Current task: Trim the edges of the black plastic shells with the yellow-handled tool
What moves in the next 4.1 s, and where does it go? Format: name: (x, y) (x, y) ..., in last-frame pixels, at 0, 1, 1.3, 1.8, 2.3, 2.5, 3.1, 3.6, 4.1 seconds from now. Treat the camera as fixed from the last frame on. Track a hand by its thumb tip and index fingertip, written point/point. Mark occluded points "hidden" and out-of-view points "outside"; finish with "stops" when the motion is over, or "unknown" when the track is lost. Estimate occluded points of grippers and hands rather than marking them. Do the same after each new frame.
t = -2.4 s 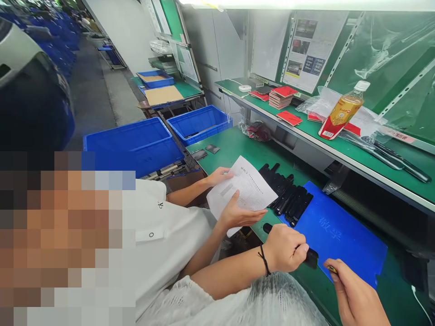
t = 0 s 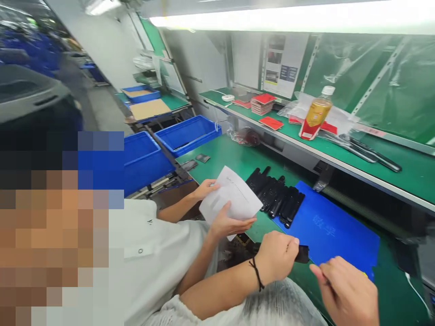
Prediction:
black plastic shell: (285, 251) (291, 253) (289, 251) (293, 256) (298, 250) (299, 249) (301, 250) (297, 248) (310, 252)
yellow-handled trimming knife: (319, 267) (327, 279) (320, 255) (346, 262) (347, 257) (332, 256) (355, 254) (329, 256) (346, 256)
left hand: (296, 241)/(287, 258) (302, 252)/(286, 261) (298, 251)/(282, 257) (304, 258)/(286, 261) (304, 239)/(290, 258) (303, 237)/(289, 256) (305, 242)/(292, 260) (304, 238)/(294, 260) (297, 265)/(299, 250)
right hand: (312, 267)/(317, 272) (310, 265)/(308, 262) (303, 265)/(311, 255) (303, 271)/(322, 271) (307, 255)/(321, 266) (317, 251)/(318, 247) (307, 255)/(328, 262) (316, 251)/(314, 249) (334, 247)/(334, 249)

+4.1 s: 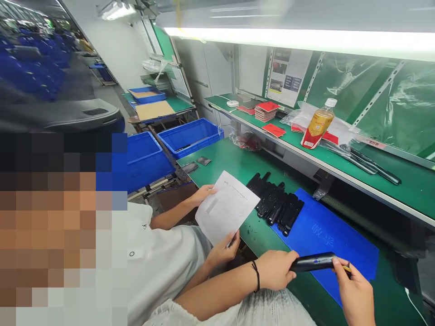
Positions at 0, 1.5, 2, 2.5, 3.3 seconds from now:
black plastic shell: (309, 264) hidden hidden (355, 268) (274, 305)
yellow-handled trimming knife: (347, 270) (383, 235) (387, 253) (392, 279) (294, 304)
left hand: (296, 278)/(299, 261) (259, 250)/(259, 244) outside (325, 308)/(323, 275) (269, 302)/(284, 296)
right hand: (334, 260)/(334, 262) (374, 236)/(379, 235) unknown

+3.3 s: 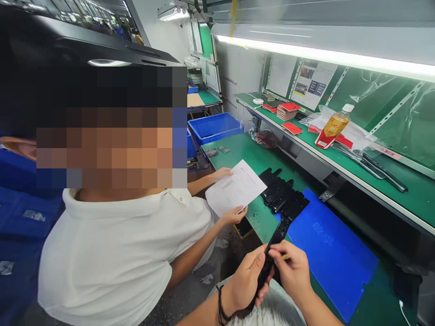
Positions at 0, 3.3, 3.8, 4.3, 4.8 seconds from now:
black plastic shell: (270, 256) hidden hidden (315, 265) (297, 261)
yellow-handled trimming knife: (285, 258) hidden (423, 280) (343, 269) (336, 268)
left hand: (267, 251)/(278, 255) (395, 216)/(415, 204) unknown

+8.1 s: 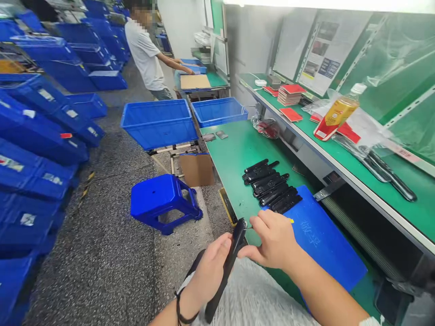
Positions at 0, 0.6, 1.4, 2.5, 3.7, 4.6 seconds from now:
black plastic shell: (226, 269) (231, 271) (229, 240) (228, 267) (215, 265) (220, 268)
yellow-handled trimming knife: (273, 225) (272, 246) (261, 265) (261, 231) (284, 258) (267, 255)
left hand: (232, 238)/(235, 254) (239, 234)/(239, 250) (228, 202)/(231, 221) (231, 237)/(233, 253) (218, 249)/(215, 261) (219, 247)/(221, 265)
right hand: (237, 257)/(255, 233) (232, 272)/(252, 254) (213, 315)/(241, 280) (246, 232)/(251, 240) (265, 250)/(239, 235) (216, 298)/(242, 278)

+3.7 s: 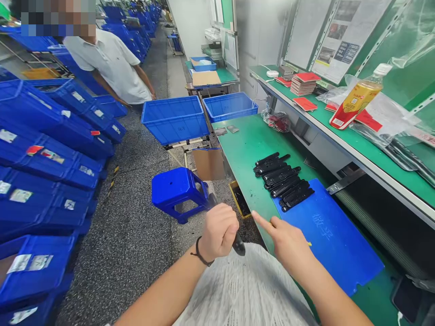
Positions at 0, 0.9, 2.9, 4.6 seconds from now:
yellow-handled trimming knife: (299, 241) (283, 236) (317, 280) (347, 294)
right hand: (280, 233)/(255, 218) (237, 268)/(260, 254) (279, 301)/(288, 284) (332, 280)/(328, 276)

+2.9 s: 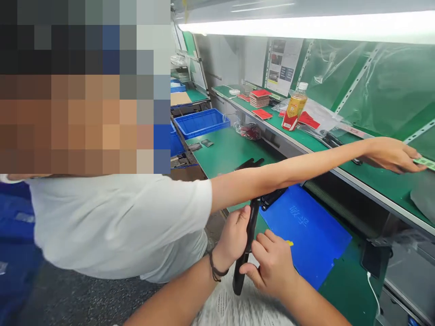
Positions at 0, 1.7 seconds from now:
yellow-handled trimming knife: (275, 248) (314, 262)
right hand: (242, 271)/(256, 261) (302, 254)/(300, 253)

